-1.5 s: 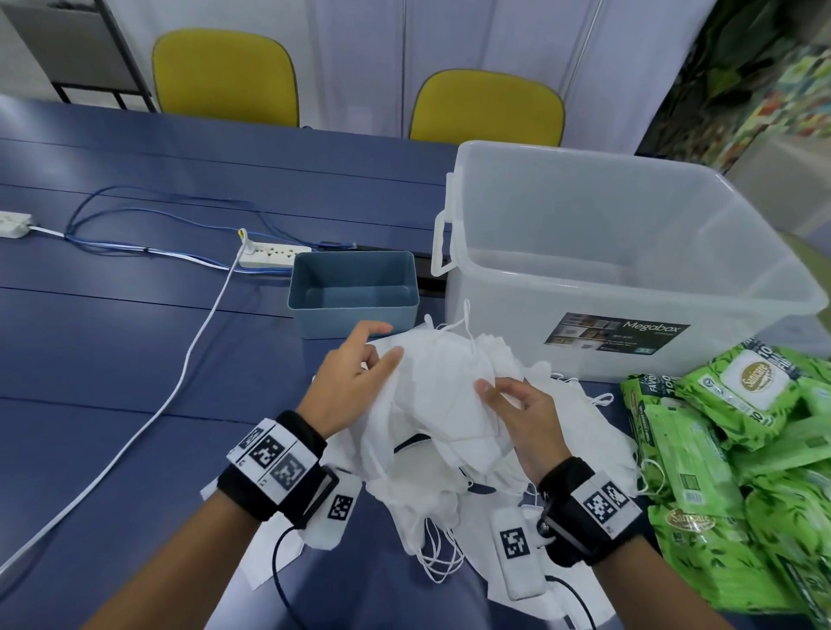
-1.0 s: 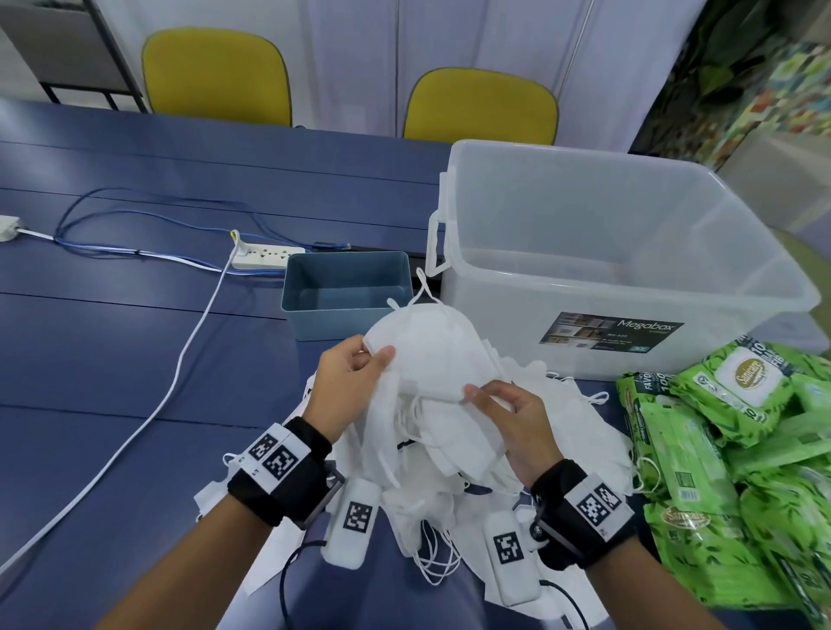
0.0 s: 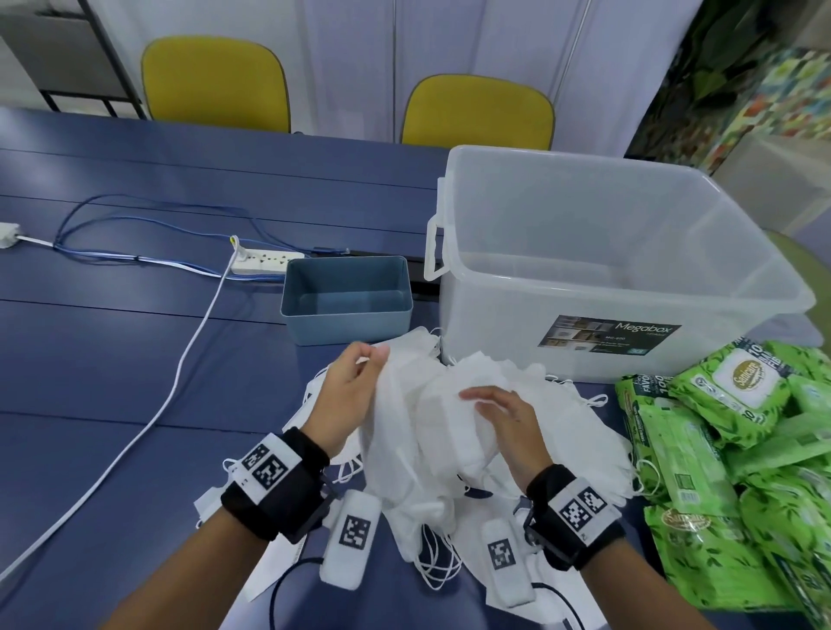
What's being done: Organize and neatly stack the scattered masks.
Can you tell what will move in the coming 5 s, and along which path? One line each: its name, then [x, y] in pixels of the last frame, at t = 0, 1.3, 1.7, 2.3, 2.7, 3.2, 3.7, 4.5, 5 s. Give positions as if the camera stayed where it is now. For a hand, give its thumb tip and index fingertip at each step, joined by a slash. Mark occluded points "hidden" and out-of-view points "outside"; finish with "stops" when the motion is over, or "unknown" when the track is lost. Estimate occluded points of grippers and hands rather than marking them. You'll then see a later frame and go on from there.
stack of white folded masks: [435, 416] [458, 391] [439, 414] [428, 450] [429, 438] [429, 422] [431, 427] [447, 416] [437, 431]
small bunch of white masks: [473, 539] [473, 539] [473, 539] [473, 539] [473, 539] [473, 539] [531, 555] [620, 436] [536, 360]
left hand: [387, 342]/[385, 369] [415, 414]/[424, 382] [387, 383]/[392, 364] [443, 399]/[454, 371] [440, 424]/[409, 377] [437, 413]/[419, 386] [441, 416]/[426, 395] [428, 404]/[421, 363] [419, 401]/[431, 393]
right hand: [477, 407]/[460, 396] [489, 403]/[484, 372] [498, 392]/[497, 371] [426, 437]/[433, 403] [434, 432]/[470, 355] [526, 447]/[532, 427] [522, 574]/[570, 488] [609, 445]/[616, 406] [535, 364]/[532, 342]

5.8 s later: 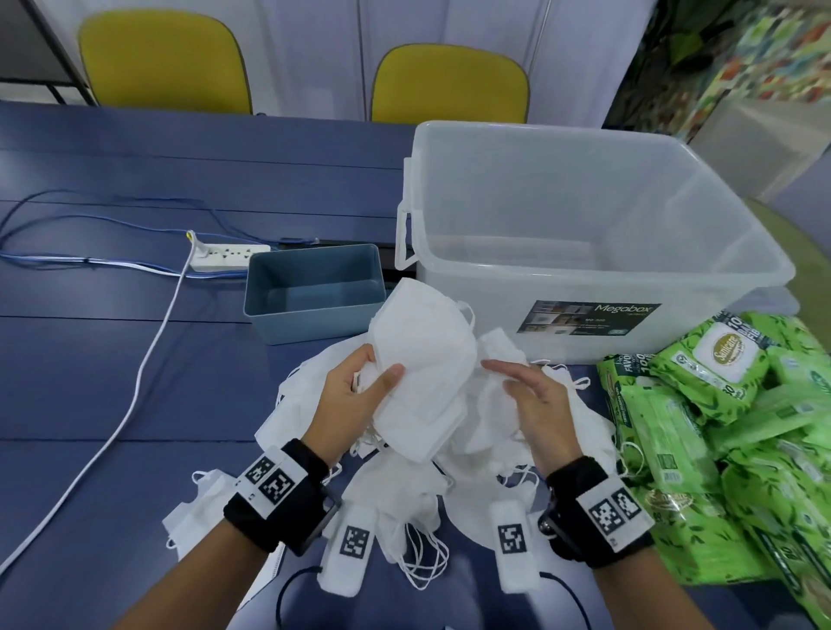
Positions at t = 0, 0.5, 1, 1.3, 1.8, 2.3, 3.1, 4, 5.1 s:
stack of white folded masks: [418, 377] [390, 414] [413, 447] [415, 432] [401, 406] [408, 385] [407, 407] [355, 385] [344, 370]
small bunch of white masks: [491, 390] [473, 367] [442, 395] [473, 353] [470, 366] hidden hidden hidden hidden
loose bunch of white masks: [584, 422] [584, 422] [584, 422] [584, 422] [584, 422] [584, 422] [584, 422] [468, 405] [470, 418]
left hand: [398, 364]/[399, 363] [382, 374]/[382, 392] [430, 435]/[427, 424] [408, 416]/[405, 403] [385, 405]/[391, 379] [368, 381]/[382, 352] [393, 405]/[420, 384] [343, 388]/[337, 370] [331, 374]/[325, 358]
right hand: [506, 384]/[485, 367] [503, 364]/[499, 360] [429, 414]/[445, 403] [481, 373]/[475, 343] [483, 385]/[498, 330] [459, 419]/[446, 429] [403, 396]/[427, 335] [473, 443]/[497, 355] [479, 423]/[479, 381]

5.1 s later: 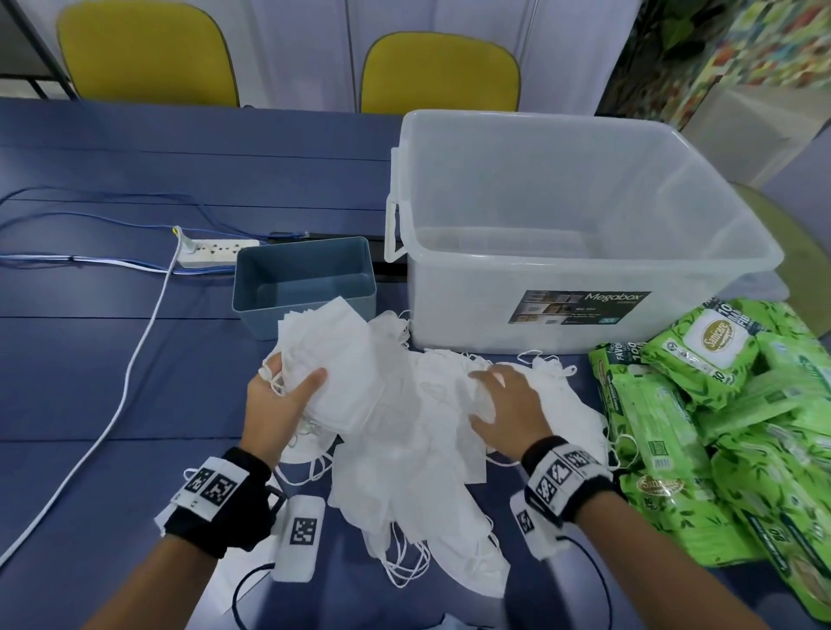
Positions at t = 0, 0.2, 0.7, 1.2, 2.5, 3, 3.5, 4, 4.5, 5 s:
stack of white folded masks: [334, 364] [347, 372] [355, 375] [367, 374] [350, 365] [358, 381] [359, 367] [387, 370] [408, 375] [393, 373]
loose bunch of white masks: [461, 409] [464, 407] [492, 395] [501, 388] [468, 396] hidden hidden hidden hidden hidden
white folded mask: hidden hidden hidden hidden hidden [428, 396] [519, 368] [466, 366] [435, 363] [458, 363]
left hand: [321, 369]/[313, 352] [338, 376]/[330, 360] [342, 378]/[336, 361] [361, 375]/[343, 346] [326, 373]/[331, 355] [338, 387]/[339, 368] [339, 376]/[345, 354] [372, 380]/[379, 353] [394, 371]/[384, 353] [395, 379]/[392, 358]
right hand: [471, 414]/[471, 372] [480, 439]/[488, 366] [534, 381]/[534, 355] [546, 352]/[554, 336] [468, 411]/[498, 367] [433, 415]/[428, 394] [534, 361]/[524, 368] [478, 375]/[504, 317] [439, 373]/[455, 331] [461, 363]/[473, 331]

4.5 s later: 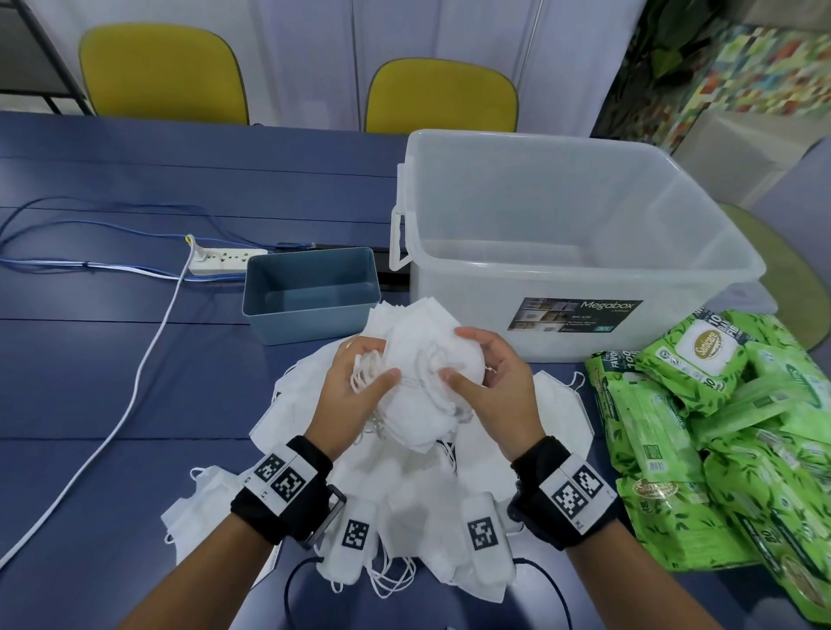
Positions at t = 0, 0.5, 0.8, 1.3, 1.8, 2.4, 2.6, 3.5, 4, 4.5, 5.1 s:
stack of white folded masks: [413, 374] [398, 372] [404, 358] [380, 367] [365, 370] [358, 362] [362, 367] [387, 349] [384, 351] [391, 378] [396, 364]
white folded mask: [439, 364] [461, 362] hidden hidden hidden hidden hidden hidden hidden hidden hidden
white folded mask: hidden hidden hidden [449, 378] [444, 386] [458, 389] [452, 379] [420, 391] [433, 413] [471, 372] [449, 379]
left hand: [400, 370]/[390, 353] [401, 378]/[398, 359] [382, 350]/[402, 353] [370, 374]/[365, 351] [349, 379]/[332, 326] [343, 375]/[325, 325] [345, 377]/[327, 325] [359, 355]/[374, 361] [368, 348]/[369, 347] [387, 362]/[391, 348] [390, 382]/[379, 347]
right hand: [442, 373]/[458, 333] [463, 363]/[475, 331] [397, 375]/[412, 347] [445, 392]/[438, 363] [434, 402]/[464, 363] [458, 394]/[464, 381] [454, 371]/[463, 374] [434, 401]/[412, 362] [449, 429]/[428, 401] [490, 353]/[488, 348] [464, 359]/[467, 361]

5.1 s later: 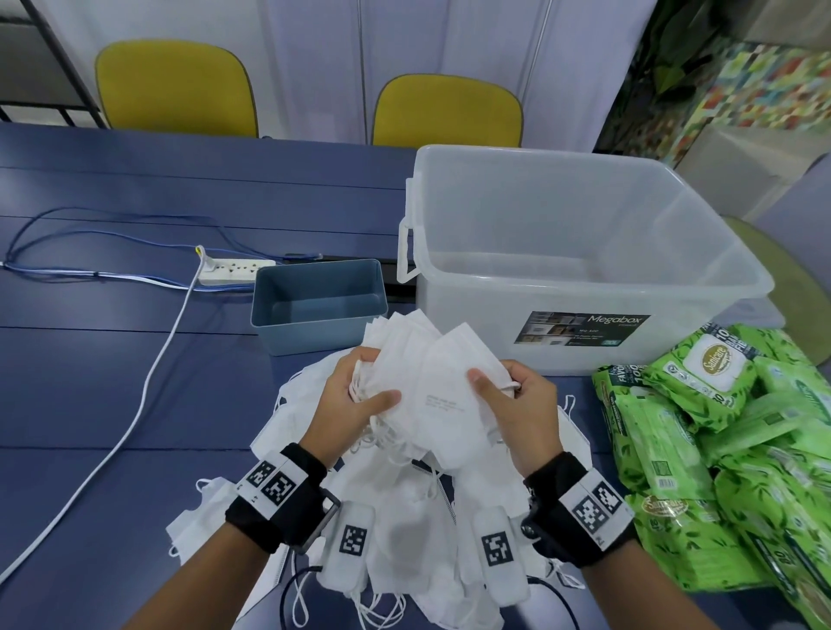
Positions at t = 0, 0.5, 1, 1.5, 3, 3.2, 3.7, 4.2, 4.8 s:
stack of white folded masks: [405, 377] [411, 383] [419, 382] [425, 418] [462, 434] [495, 430] [498, 428] [477, 428] [469, 409]
white folded mask: [457, 392] [493, 343] [441, 371] hidden hidden hidden hidden hidden hidden
white folded mask: hidden hidden [288, 423] [288, 423] [288, 423] [288, 423] [308, 423] [354, 354] [426, 401]
left hand: [399, 396]/[387, 360] [391, 389]/[401, 364] [399, 385]/[393, 364] [416, 415]/[412, 399] [435, 403]/[418, 366] [382, 390]/[361, 365] [311, 435]/[301, 395] [364, 373]/[357, 368] [428, 421]/[427, 409]
right hand: [473, 372]/[476, 375] [499, 351]/[524, 321] [446, 428]/[417, 409] [436, 406]/[444, 389] [453, 433]/[456, 408] [483, 426]/[498, 406] [488, 420]/[499, 404] [465, 419]/[481, 399] [468, 404]/[471, 378]

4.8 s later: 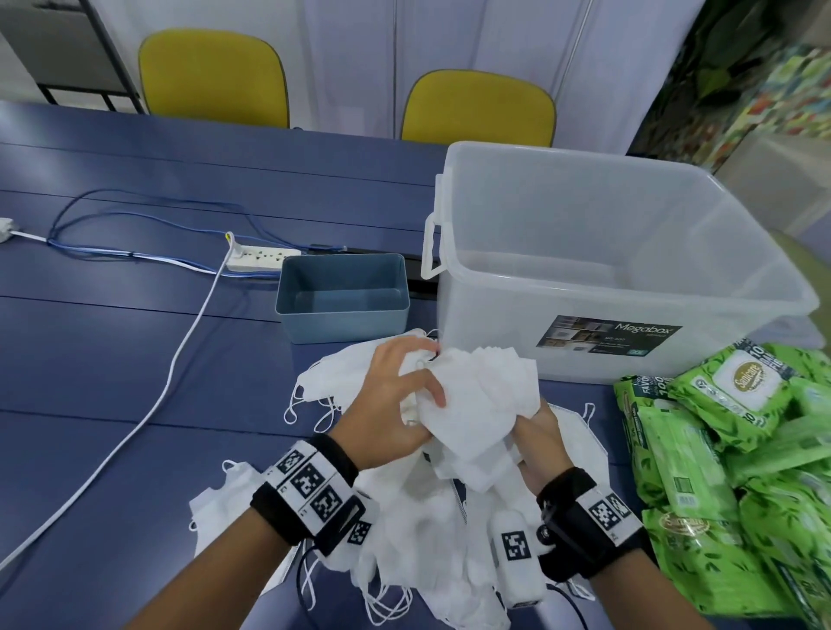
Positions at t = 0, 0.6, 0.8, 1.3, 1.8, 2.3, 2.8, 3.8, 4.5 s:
stack of white folded masks: [487, 409] [483, 421] [485, 413] [471, 412] [525, 415] [544, 435] [542, 436] [524, 432] [508, 417]
white folded mask: [461, 396] [477, 424] [445, 380] hidden hidden hidden hidden hidden hidden
white folded mask: hidden hidden hidden hidden [411, 396] [411, 396] [421, 390] [426, 346] [453, 350]
left hand: [447, 418]/[447, 406] [443, 393]/[453, 396] [418, 367]/[412, 371] [443, 402]/[426, 398] [398, 416]/[374, 400] [432, 402]/[378, 366] [400, 361]/[364, 357] [425, 371]/[414, 331] [466, 398]/[484, 411]
right hand: [487, 404]/[491, 378] [480, 410]/[479, 387] [475, 405]/[488, 376] [491, 377]/[473, 379] [525, 411]/[544, 393] [543, 429]/[561, 415] [541, 430]/[557, 412] [527, 424]/[553, 401] [529, 405]/[520, 395]

